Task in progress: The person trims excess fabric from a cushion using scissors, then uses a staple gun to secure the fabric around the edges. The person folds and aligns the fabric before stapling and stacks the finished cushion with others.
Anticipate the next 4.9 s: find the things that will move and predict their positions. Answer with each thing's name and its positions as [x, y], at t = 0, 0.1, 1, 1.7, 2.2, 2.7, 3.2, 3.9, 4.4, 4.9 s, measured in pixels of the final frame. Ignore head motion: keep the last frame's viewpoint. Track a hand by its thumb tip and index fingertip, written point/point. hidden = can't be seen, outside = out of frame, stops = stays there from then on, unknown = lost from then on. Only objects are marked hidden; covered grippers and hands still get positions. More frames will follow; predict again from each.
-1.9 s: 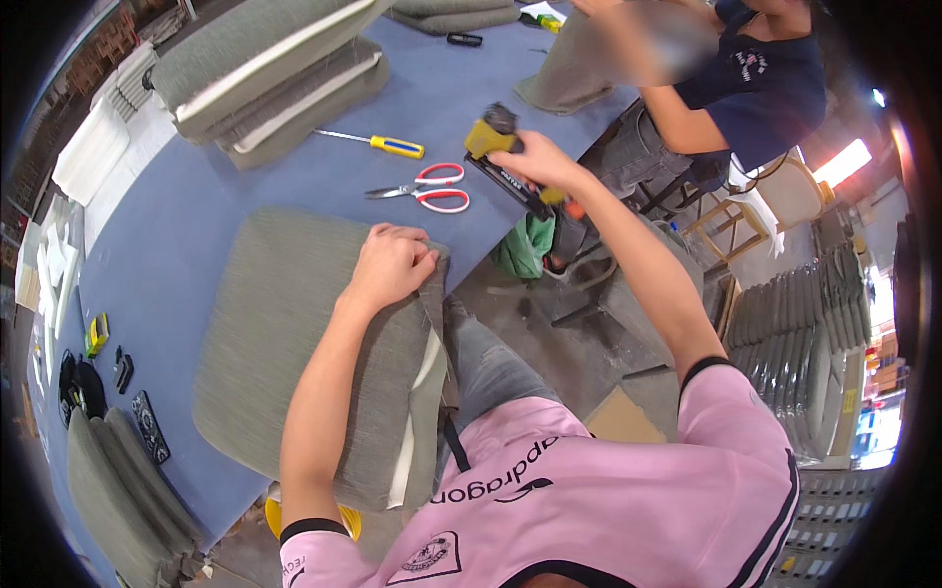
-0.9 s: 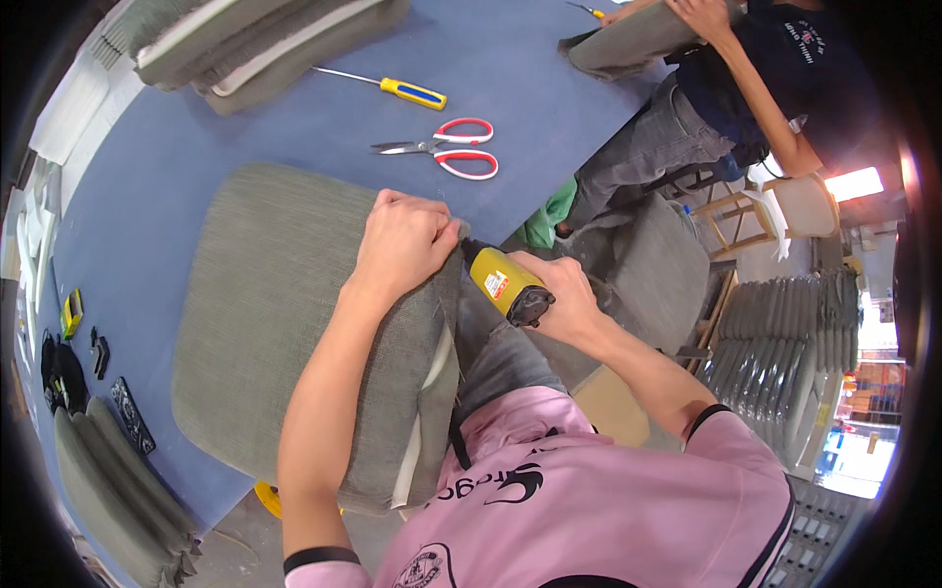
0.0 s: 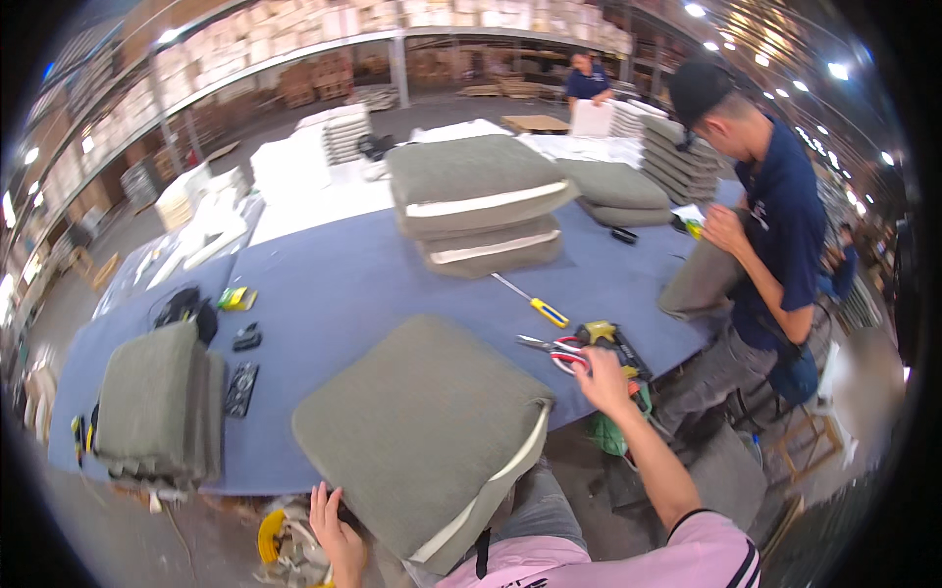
grey fabric seat cushion: [419, 434] [411, 442] [290, 419] [285, 422] [289, 442] [300, 461] [311, 493] [383, 433] [403, 336] [460, 269]
left hand: [351, 519]/[334, 490] [372, 539]/[329, 516] [285, 441]/[252, 377] [305, 438]/[278, 427] [291, 454]/[287, 446] [278, 473]/[275, 469] [267, 508]/[263, 481] [271, 525]/[266, 445] [507, 302]/[525, 290] [531, 233]/[530, 264]
right hand: [573, 368]/[582, 347] [521, 390]/[529, 379] [295, 412]/[257, 352] [253, 397]/[255, 382] [296, 468]/[270, 430] [287, 451]/[292, 431] [293, 477]/[310, 462] [300, 514]/[331, 511] [503, 314]/[487, 341] [501, 274]/[510, 311]

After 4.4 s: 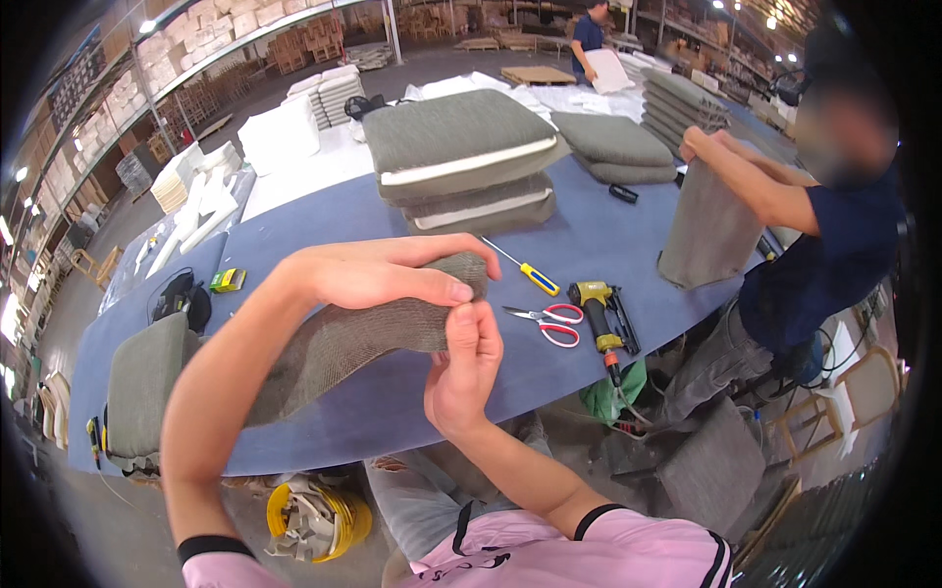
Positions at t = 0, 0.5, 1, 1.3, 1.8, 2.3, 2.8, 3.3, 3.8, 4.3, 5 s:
grey fabric seat cushion: [353, 338] [427, 248] [419, 245] [414, 263] [413, 300] [416, 314] [411, 306] stops
yellow and blue screwdriver: [530, 272] [530, 272] [530, 272] [528, 267] [538, 249] [646, 227] [646, 206] [608, 224] [629, 263] [625, 198] [551, 261]
left hand: [465, 299]/[495, 276] [507, 204]/[513, 234] [491, 234]/[507, 233] [496, 251]/[509, 238] [504, 293]/[518, 267] [506, 305]/[519, 278] [503, 298]/[515, 270] [505, 290]/[511, 265] [509, 288]/[518, 262] [507, 282]/[509, 259] [525, 268]/[514, 244]
right hand: [467, 307]/[451, 336] [476, 250]/[488, 291] [470, 257]/[487, 283] [527, 274]/[533, 254] [549, 256]/[541, 253] [614, 217]/[610, 198] [636, 196]/[629, 174] [571, 229]/[579, 201] [602, 256]/[614, 234] [575, 217]/[584, 188] [545, 283]/[560, 276]

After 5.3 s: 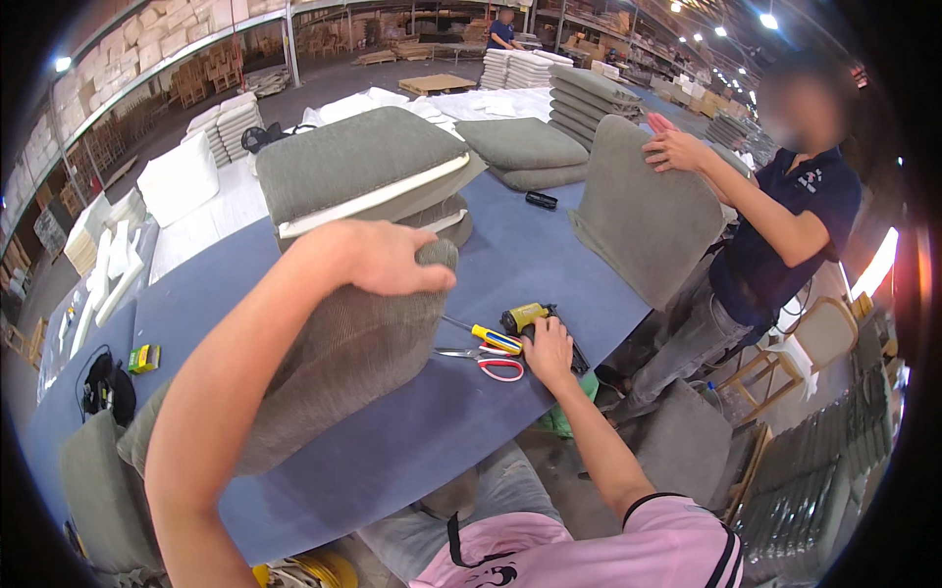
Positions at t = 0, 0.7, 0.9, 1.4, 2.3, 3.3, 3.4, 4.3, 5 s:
grey fabric seat cushion: [331, 367] [348, 400] [360, 402] [356, 410] [435, 494] [332, 378] [353, 417] [382, 457] [392, 437]
yellow pneumatic staple gun: [536, 326] [582, 403] [581, 432] [561, 422] [583, 355] [564, 357] stops
left hand: [451, 281]/[426, 236] [464, 329]/[454, 269] [452, 333]/[453, 277] [441, 336]/[453, 283] [538, 457]/[541, 435] [244, 455]/[228, 439] [240, 526]/[224, 505] [465, 521]/[452, 517] [441, 512]/[427, 511]
right hand: [523, 339]/[536, 315] [554, 405]/[534, 376] [499, 431]/[498, 416] [483, 412]/[486, 394] [551, 362]/[562, 340] [524, 483]/[517, 474] [506, 503]/[500, 495] [477, 504]/[489, 523] [465, 504]/[463, 503]

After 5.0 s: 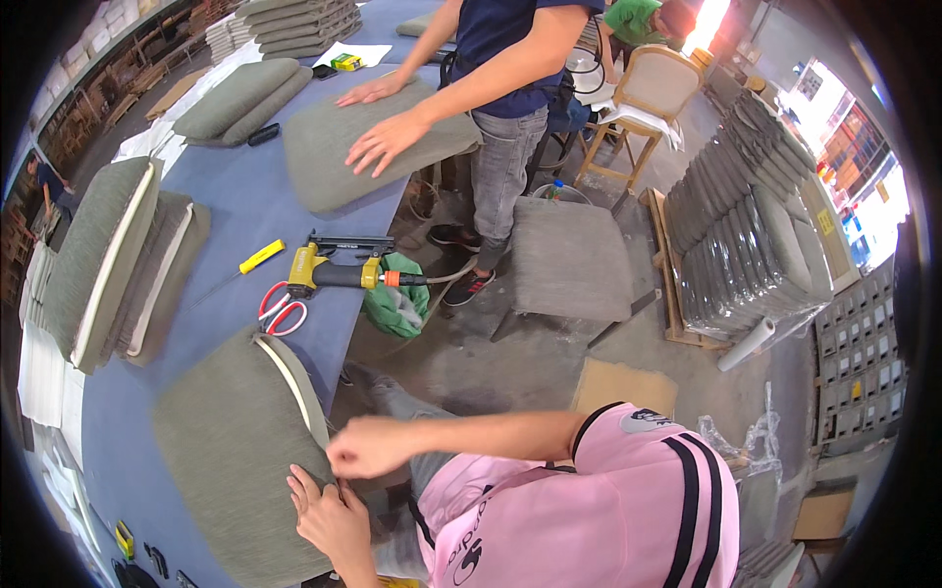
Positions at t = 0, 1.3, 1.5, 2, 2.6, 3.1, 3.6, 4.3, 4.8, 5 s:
grey fabric seat cushion: [243, 456] [260, 465] [262, 462] [241, 454] [249, 475] [259, 481] [255, 489] [242, 479] [246, 480] [250, 493]
yellow pneumatic staple gun: [336, 268] [398, 479] [395, 484] [386, 491] [307, 300] [307, 292] [307, 292] [307, 292] [304, 285] [279, 297]
left hand: [341, 487]/[333, 493] [346, 483]/[349, 505] [347, 482]/[350, 504] [355, 486]/[357, 500] [331, 546]/[329, 558] [312, 509]/[313, 509] [305, 449]/[303, 453] [309, 443]/[300, 448] [308, 435]/[297, 456] [307, 440]/[299, 460]
right hand: [342, 471]/[346, 467] [425, 490]/[393, 471] [429, 490]/[391, 474] [425, 502]/[406, 475] [318, 322]/[310, 293] [373, 426]/[390, 436] [328, 444]/[352, 450] [310, 438]/[321, 435] [309, 310]/[296, 277] [299, 319]/[296, 288]

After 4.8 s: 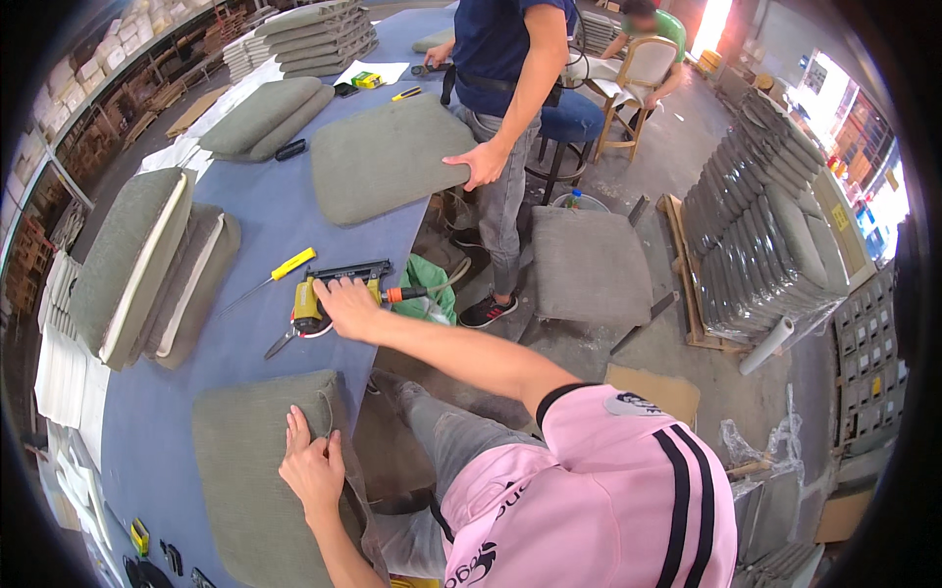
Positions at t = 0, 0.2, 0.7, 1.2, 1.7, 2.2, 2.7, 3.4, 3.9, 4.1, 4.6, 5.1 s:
yellow pneumatic staple gun: [333, 294] [311, 303] [388, 438] [383, 447] [426, 448] [409, 417] [392, 422] [390, 424] [395, 427] [392, 431] [397, 432] [400, 432]
left hand: [335, 435]/[323, 456] [334, 440]/[325, 459] [339, 434]/[328, 452] [345, 433]/[335, 452] [354, 471]/[338, 483] [334, 411]/[328, 410] [336, 410]/[333, 408] [337, 422]/[337, 425] [335, 418]/[333, 425] [335, 416]/[331, 426] [341, 416]/[338, 426] [352, 444]/[334, 458]
right hand: [337, 319]/[325, 287] [329, 325]/[326, 296] [415, 449]/[386, 427] [412, 458]/[387, 435] [454, 460]/[420, 438] [433, 435]/[405, 402] [422, 437]/[392, 409] [422, 438]/[391, 411] [425, 445]/[396, 416] [421, 445]/[393, 419] [426, 450]/[400, 425] [429, 449]/[400, 419]

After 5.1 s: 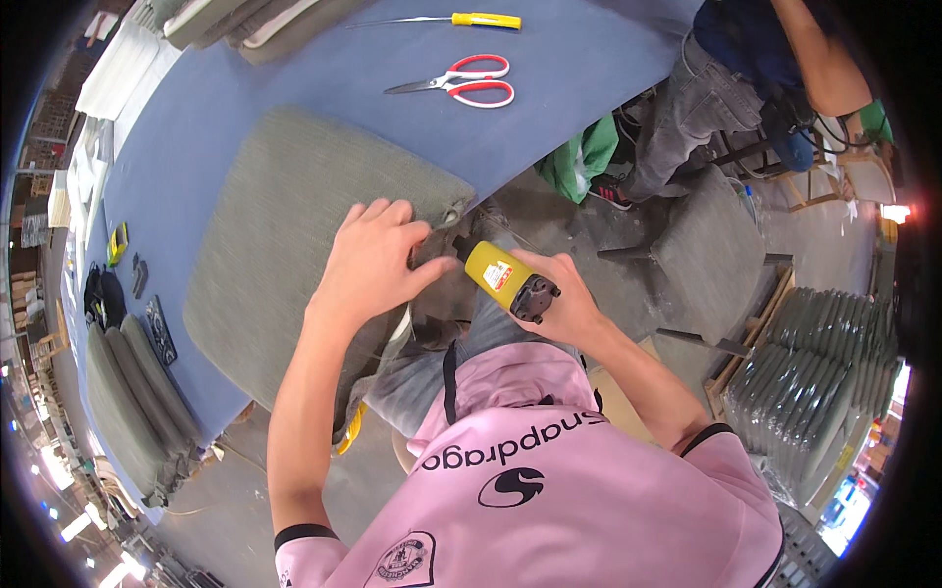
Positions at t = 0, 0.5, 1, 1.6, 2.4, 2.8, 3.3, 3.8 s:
yellow pneumatic staple gun: [506, 279] [498, 284] [499, 290] [487, 283] [479, 299] [519, 304] [501, 283] [478, 266]
left hand: [436, 253]/[402, 255] [438, 233]/[406, 240] [429, 253]/[397, 252] [424, 256]/[390, 254] [421, 263]/[384, 265] [422, 220]/[388, 227] [422, 240]/[398, 246] [407, 225]/[389, 233]
right hand: [510, 312]/[508, 261] [500, 314]/[494, 266] [502, 316]/[498, 276] [489, 316]/[489, 269] [489, 325]/[482, 283] [523, 324]/[523, 283] [505, 307]/[501, 265] [487, 295]/[477, 246]

